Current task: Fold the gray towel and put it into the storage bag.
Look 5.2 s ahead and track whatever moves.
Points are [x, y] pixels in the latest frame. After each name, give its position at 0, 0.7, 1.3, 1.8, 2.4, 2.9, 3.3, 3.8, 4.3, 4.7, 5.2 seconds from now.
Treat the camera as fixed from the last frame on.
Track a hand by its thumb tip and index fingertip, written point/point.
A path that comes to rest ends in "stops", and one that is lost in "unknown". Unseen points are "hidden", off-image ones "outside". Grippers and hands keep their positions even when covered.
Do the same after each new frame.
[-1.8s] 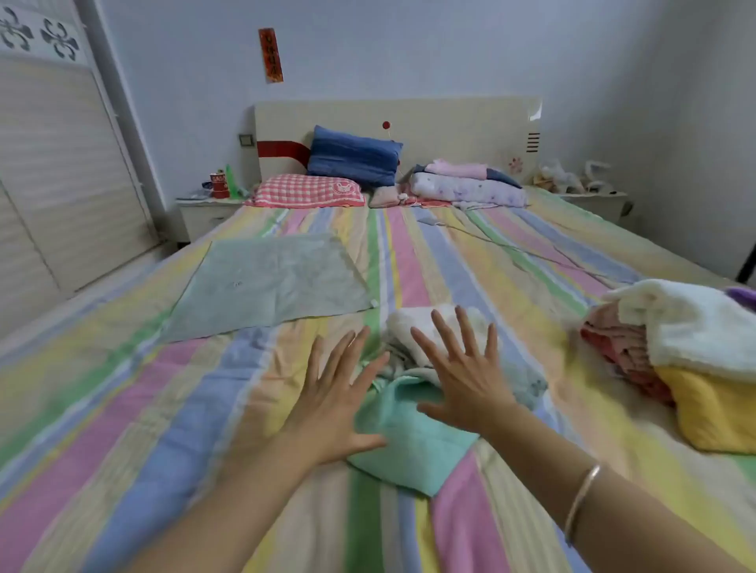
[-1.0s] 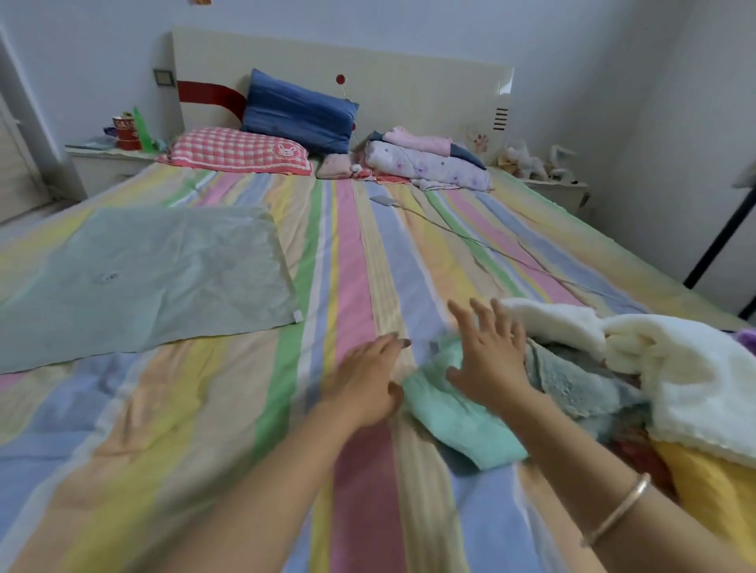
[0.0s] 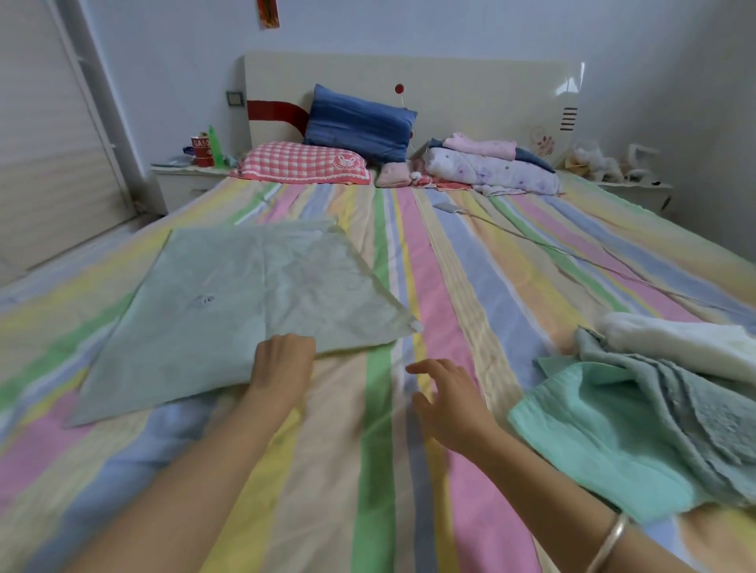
gray towel: [697, 413] [697, 413] [697, 413] [697, 413] [697, 413] [697, 413] [694, 412] [590, 488] outside outside outside
light green towel: [602, 437] [602, 437] [602, 437] [602, 437] [602, 437] [602, 437] [574, 432] [594, 428] stops
translucent storage bag: [248, 305] [293, 413] [324, 401] [295, 381] [293, 340] stops
left hand: [298, 353]/[304, 355] [394, 500]/[403, 496] [249, 309]/[255, 297] [339, 533]/[329, 430] [379, 414]/[376, 379] [584, 432]/[555, 392] [659, 410]/[656, 440] [575, 516]/[571, 504] [296, 537]/[306, 493] outside outside
right hand: [416, 391]/[408, 362] [439, 521]/[430, 523] [470, 544]/[459, 547] [435, 534]/[431, 515] [508, 480]/[505, 443] outside/[755, 418] outside outside/[592, 525] [492, 506]/[454, 478] [454, 483]/[449, 479] [434, 461]/[417, 445]

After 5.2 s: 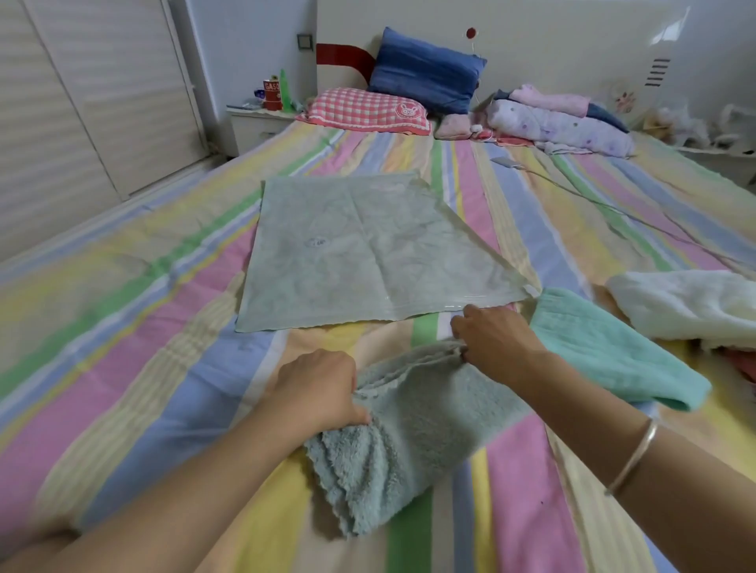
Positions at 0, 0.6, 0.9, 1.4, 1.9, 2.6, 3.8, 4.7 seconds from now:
gray towel: [408, 425] [379, 424] [384, 423] [360, 412] [347, 409] [354, 404] [285, 287] [227, 223]
translucent storage bag: [369, 248] [369, 248] [369, 248] [369, 248] [369, 248] [364, 263] [373, 322] [336, 275]
left hand: [374, 411]/[352, 386] [354, 391]/[331, 363] [397, 388]/[381, 369] [350, 347]/[346, 359] [351, 321]/[354, 294] [369, 339]/[361, 340] [242, 266]/[254, 254] [211, 243]/[199, 230]
right hand: [471, 336]/[458, 326] [436, 333]/[463, 312] [458, 364]/[480, 354] [379, 361]/[381, 337] [313, 468]/[351, 354] [387, 397]/[375, 361] [323, 283]/[317, 284] [281, 251]/[295, 241]

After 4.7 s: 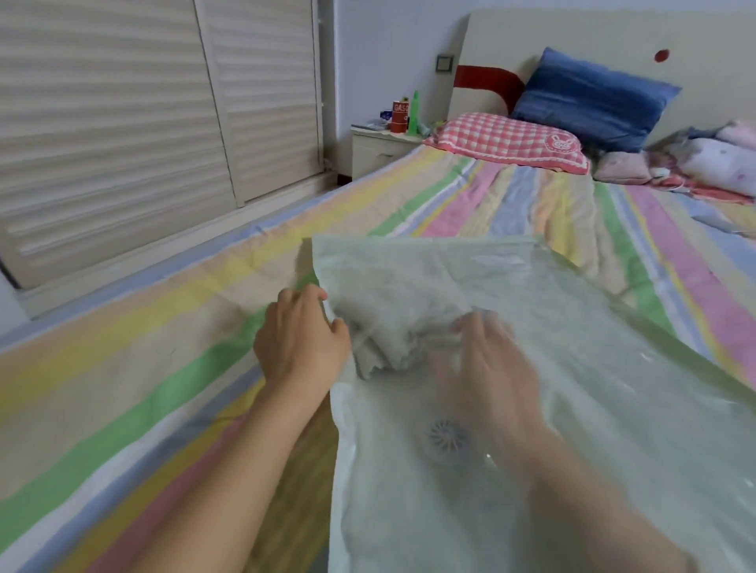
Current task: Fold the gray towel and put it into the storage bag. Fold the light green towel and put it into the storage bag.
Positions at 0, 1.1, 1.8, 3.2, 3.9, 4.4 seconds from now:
gray towel: [390, 317] [346, 265] [344, 253] [353, 260] stops
translucent storage bag: [520, 402] [449, 340] [448, 343] [626, 567] stops
left hand: [334, 312]/[321, 288] [348, 305]/[339, 275] [346, 313]/[345, 282] outside unknown
right hand: [438, 345]/[458, 328] [337, 285]/[341, 241] [346, 284]/[345, 250] unknown

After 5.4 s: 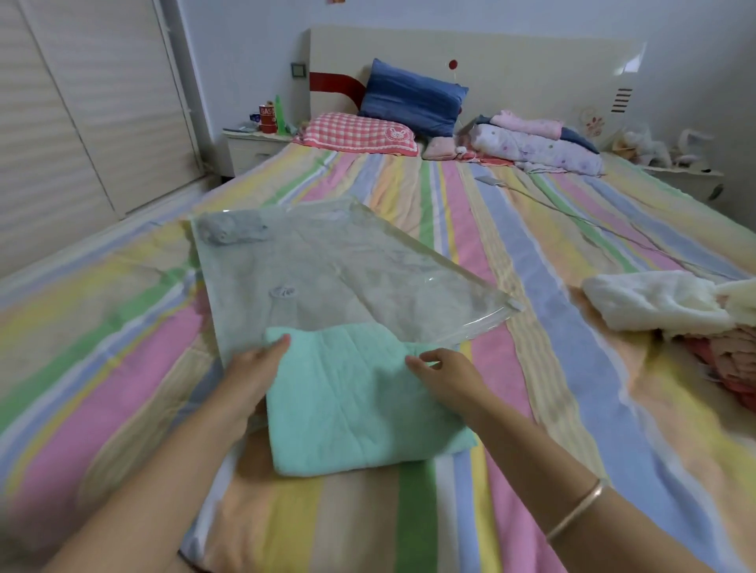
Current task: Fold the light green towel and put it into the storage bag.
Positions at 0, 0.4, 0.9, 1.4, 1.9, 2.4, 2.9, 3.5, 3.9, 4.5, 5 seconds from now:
light green towel: [358, 399] [399, 409] [383, 409] [393, 367] [417, 364] [486, 363] [546, 358] [546, 397] [465, 331] [372, 265] [353, 249]
translucent storage bag: [337, 289] [337, 289] [337, 289] [337, 289] [337, 289] [343, 292] [370, 309] [439, 343] [439, 374] [379, 304] [372, 294]
left hand: [291, 334]/[292, 350] [340, 373]/[336, 368] [363, 374]/[367, 374] [347, 342]/[316, 345] [380, 325]/[373, 321] [394, 360]/[390, 348] [440, 359]/[429, 366] [573, 349]/[555, 359] [405, 293]/[420, 302] [313, 276]/[308, 255] [378, 253]/[374, 234]
right hand: [406, 358]/[415, 362] [456, 429]/[455, 409] [412, 467]/[389, 413] [411, 349]/[415, 332] [389, 358]/[401, 353] [479, 338]/[472, 356] [540, 332]/[521, 341] [537, 363]/[528, 370] [454, 334]/[454, 318] [360, 267]/[361, 262] [341, 237]/[344, 235]

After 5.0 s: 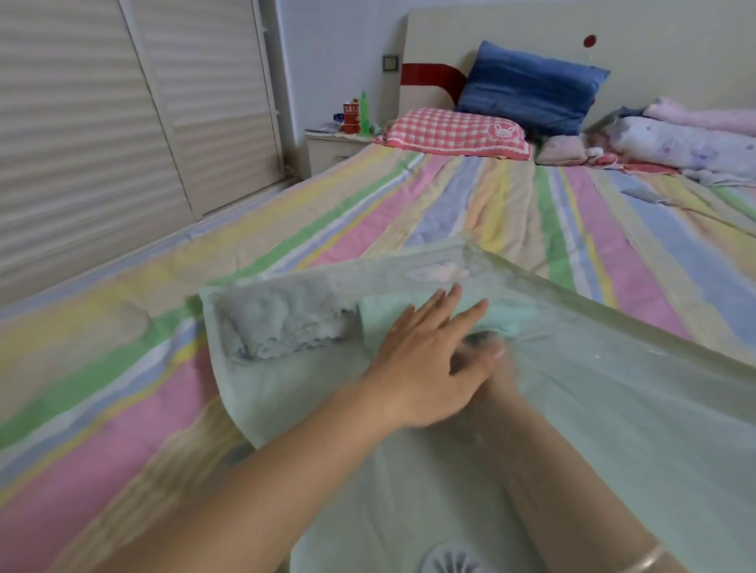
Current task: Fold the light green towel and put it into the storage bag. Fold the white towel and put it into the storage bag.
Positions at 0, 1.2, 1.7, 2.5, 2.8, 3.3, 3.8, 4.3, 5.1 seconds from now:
light green towel: [443, 317] hidden hidden [391, 273] stops
translucent storage bag: [472, 413] [451, 371] [483, 466] [483, 466] [483, 466] [483, 466] [532, 487] [504, 522] [526, 559]
left hand: [501, 351]/[488, 298] [539, 333]/[543, 322] [431, 317]/[430, 290] [529, 426]/[533, 348] outside outside outside outside outside

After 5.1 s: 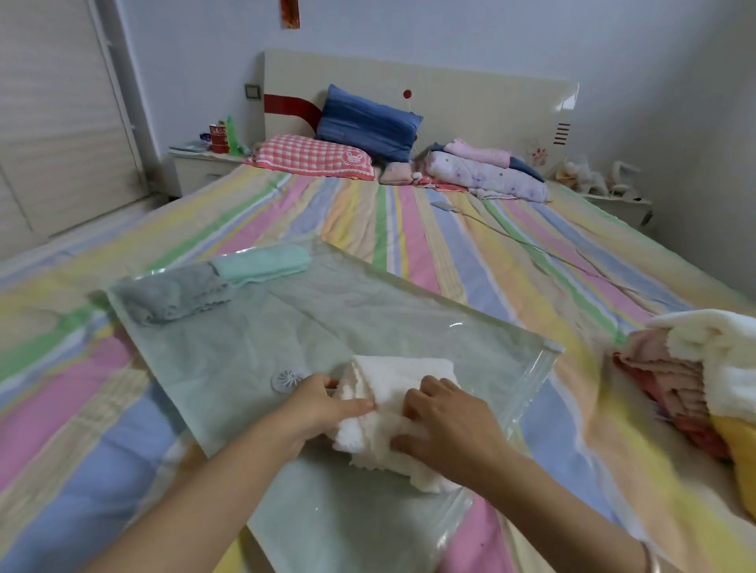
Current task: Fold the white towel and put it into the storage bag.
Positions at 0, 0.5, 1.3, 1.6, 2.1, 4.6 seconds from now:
white towel: [399, 416] [393, 416] [465, 400] [449, 423] [487, 420] [395, 392]
translucent storage bag: [331, 372] [331, 372] [331, 372] [331, 372] [331, 372] [438, 452]
left hand: [378, 409]/[349, 392] [366, 383]/[369, 404] [459, 371]/[456, 378] [436, 385]/[404, 386] [442, 368]/[424, 361] [395, 357]/[383, 331]
right hand: [385, 438]/[409, 414] [407, 376]/[387, 373] [496, 384]/[467, 393] [477, 418]/[452, 419] [494, 414]/[475, 420] [390, 384]/[382, 380]

